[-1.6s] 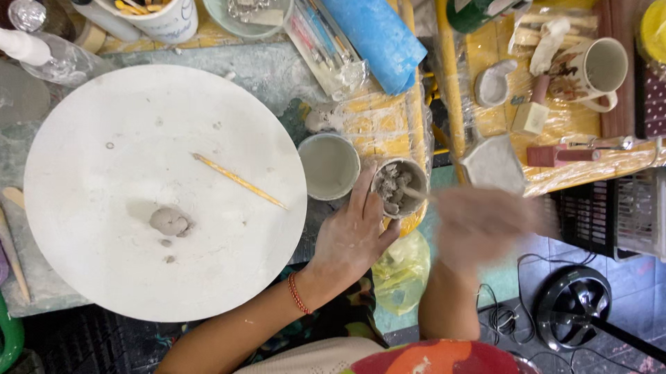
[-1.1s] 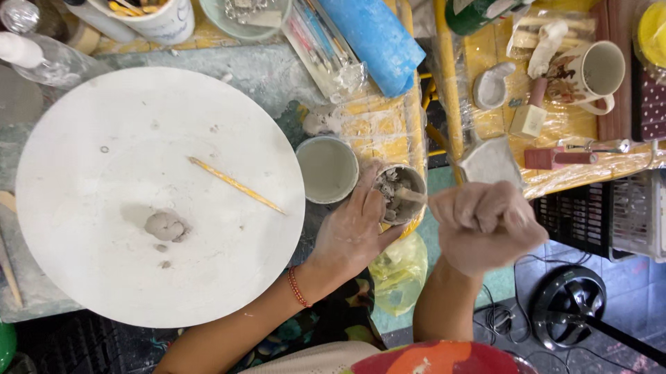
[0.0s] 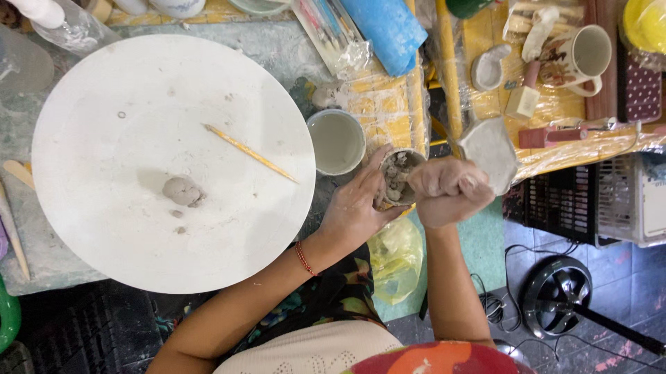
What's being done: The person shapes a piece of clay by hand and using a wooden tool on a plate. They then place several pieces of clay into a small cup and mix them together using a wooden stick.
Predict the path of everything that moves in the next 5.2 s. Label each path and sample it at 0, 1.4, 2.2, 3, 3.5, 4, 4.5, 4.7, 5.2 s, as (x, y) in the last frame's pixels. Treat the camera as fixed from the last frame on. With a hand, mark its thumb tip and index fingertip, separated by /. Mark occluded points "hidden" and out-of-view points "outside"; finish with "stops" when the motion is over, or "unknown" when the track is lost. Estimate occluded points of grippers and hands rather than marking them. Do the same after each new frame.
flat wooden mixing stick: (408, 179) (409, 166) (407, 157) (399, 159) (394, 161) (432, 165) (428, 177) (428, 182) (430, 185)
right hand: (473, 178)/(458, 192) (509, 174)/(463, 195) (504, 124)/(466, 156) (448, 218)/(424, 224) (471, 131)/(444, 162) (547, 148)/(501, 173) (526, 195)/(472, 200) (500, 206)/(483, 212) (505, 211)/(477, 219)

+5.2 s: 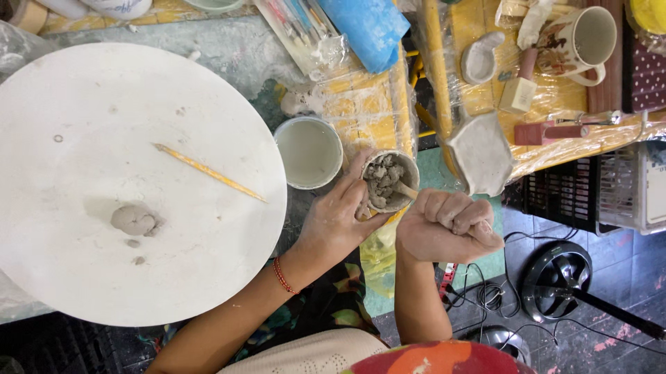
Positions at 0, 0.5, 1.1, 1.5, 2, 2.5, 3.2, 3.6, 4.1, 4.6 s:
flat wooden mixing stick: (410, 192) (411, 188) (422, 182) (408, 188) (392, 192) (409, 182) (409, 196) (406, 193) (412, 186) (406, 196)
right hand: (487, 221)/(459, 228) (513, 178)/(486, 199) (538, 144)/(499, 168) (532, 140)/(490, 164) (513, 173)/(468, 180) (531, 151)/(488, 162) (541, 196)/(487, 193) (530, 189)/(480, 187) (539, 183)/(493, 185) (535, 165)/(490, 174)

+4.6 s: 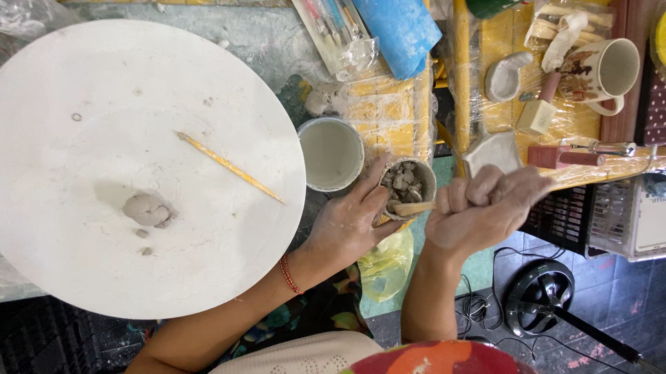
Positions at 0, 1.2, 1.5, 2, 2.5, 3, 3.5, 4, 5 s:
flat wooden mixing stick: (420, 208) (429, 183) (438, 195) (428, 200) (423, 214) (417, 206) (434, 182) (425, 212) (439, 213)
left hand: (402, 225)/(380, 204) (398, 225)/(380, 205) (398, 225)/(386, 199) (398, 222)/(388, 200) (401, 225)/(391, 193) (417, 230)/(391, 154) (416, 220)/(399, 157) (417, 224)/(399, 157) (415, 228)/(399, 158)
right hand: (554, 190)/(507, 194) (536, 235)/(483, 218) (549, 198)/(504, 201) (507, 217)/(480, 217) (435, 265)/(430, 229) (403, 265)/(418, 236) (490, 227)/(466, 204) (460, 278)/(445, 245) (496, 274)/(462, 238)

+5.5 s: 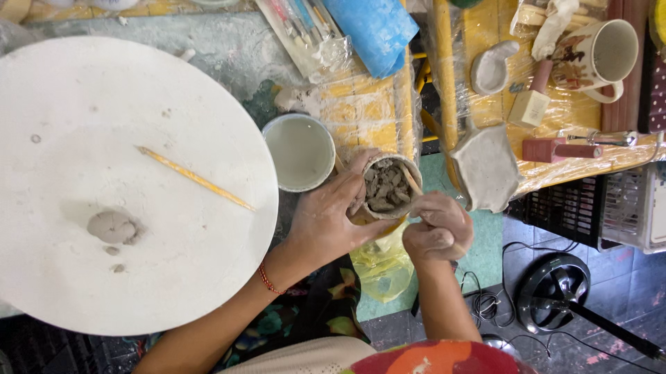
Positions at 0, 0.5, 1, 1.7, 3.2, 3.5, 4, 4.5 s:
flat wooden mixing stick: (416, 189) (417, 177) (404, 191) (384, 174) (386, 170) (392, 173) (401, 179) (411, 185)
left hand: (395, 223)/(370, 175) (387, 219)/(366, 174) (390, 220)/(368, 153) (389, 218)/(372, 176) (389, 219)/(367, 185) (389, 218)/(360, 196) (389, 224)/(361, 193) (401, 232)/(362, 212)
right hand: (449, 236)/(429, 215) (494, 214)/(451, 202) (463, 236)/(418, 212) (437, 172)/(410, 185) (439, 166)/(411, 183) (436, 154)/(412, 176) (411, 223)/(410, 206) (452, 244)/(431, 251)

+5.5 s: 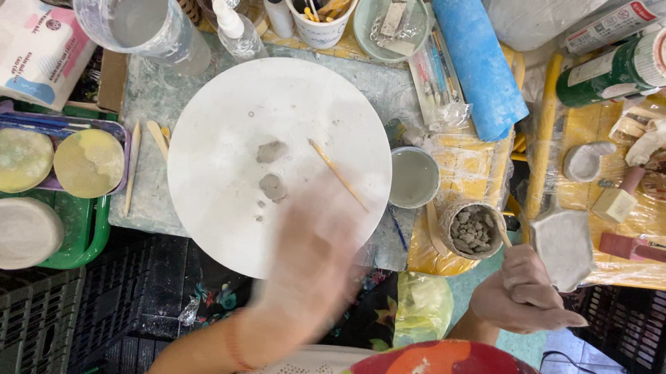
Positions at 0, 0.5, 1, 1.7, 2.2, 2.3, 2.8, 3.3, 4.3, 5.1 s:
small cup of clay pieces: (471, 230) (486, 235) (416, 284) (342, 236) (344, 235) (345, 235) (347, 234) (344, 236) stops
flat wooden mixing stick: (506, 239) (510, 237) (451, 284) (351, 227) (365, 218) (363, 217) (355, 208) (355, 212) (331, 215) (328, 209)
left hand: (365, 248)/(376, 211) (495, 270)/(500, 202) (417, 324)/(412, 231) (330, 261)/(306, 194) (327, 262)/(310, 193) (328, 263)/(311, 193) (326, 263)/(311, 195) (325, 264)/(308, 198) (325, 265)/(309, 201) (320, 273)/(311, 205)
right hand: (575, 325)/(523, 299) (579, 320)/(520, 306) (546, 371)/outside (419, 242)/(407, 278) (461, 241)/(438, 265) (462, 235)/(439, 262) (453, 186)/(431, 230) (456, 164)/(430, 221) (386, 255)/(391, 271) (391, 168)/(405, 199)

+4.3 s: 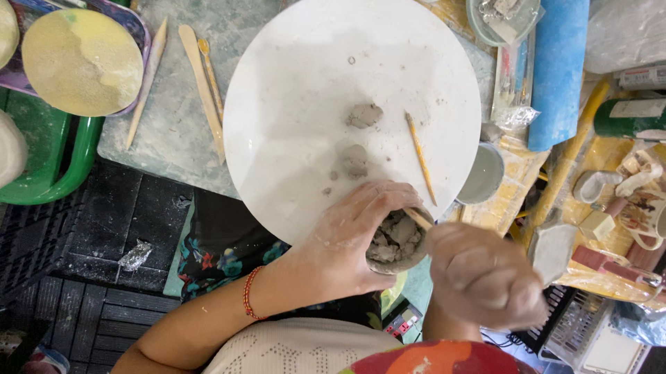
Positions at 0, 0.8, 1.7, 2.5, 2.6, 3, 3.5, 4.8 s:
flat wooden mixing stick: (421, 220) (413, 212) (441, 244) (423, 212) (424, 214) (433, 242) (409, 238) (425, 242)
left hand: (394, 271)/(414, 203) (389, 279)/(414, 208) (399, 274)/(410, 199) (405, 266)/(412, 195) (401, 268)/(413, 196) (389, 284)/(417, 198) (400, 275)/(403, 178) (386, 284)/(407, 186)
right hand: (519, 292)/(484, 298) (539, 197)/(514, 226) (580, 319)/(538, 317) (567, 225)/(504, 264) (564, 224)/(502, 262) (607, 318)/(527, 315) (439, 346)/(445, 328) (543, 339)/(521, 324)

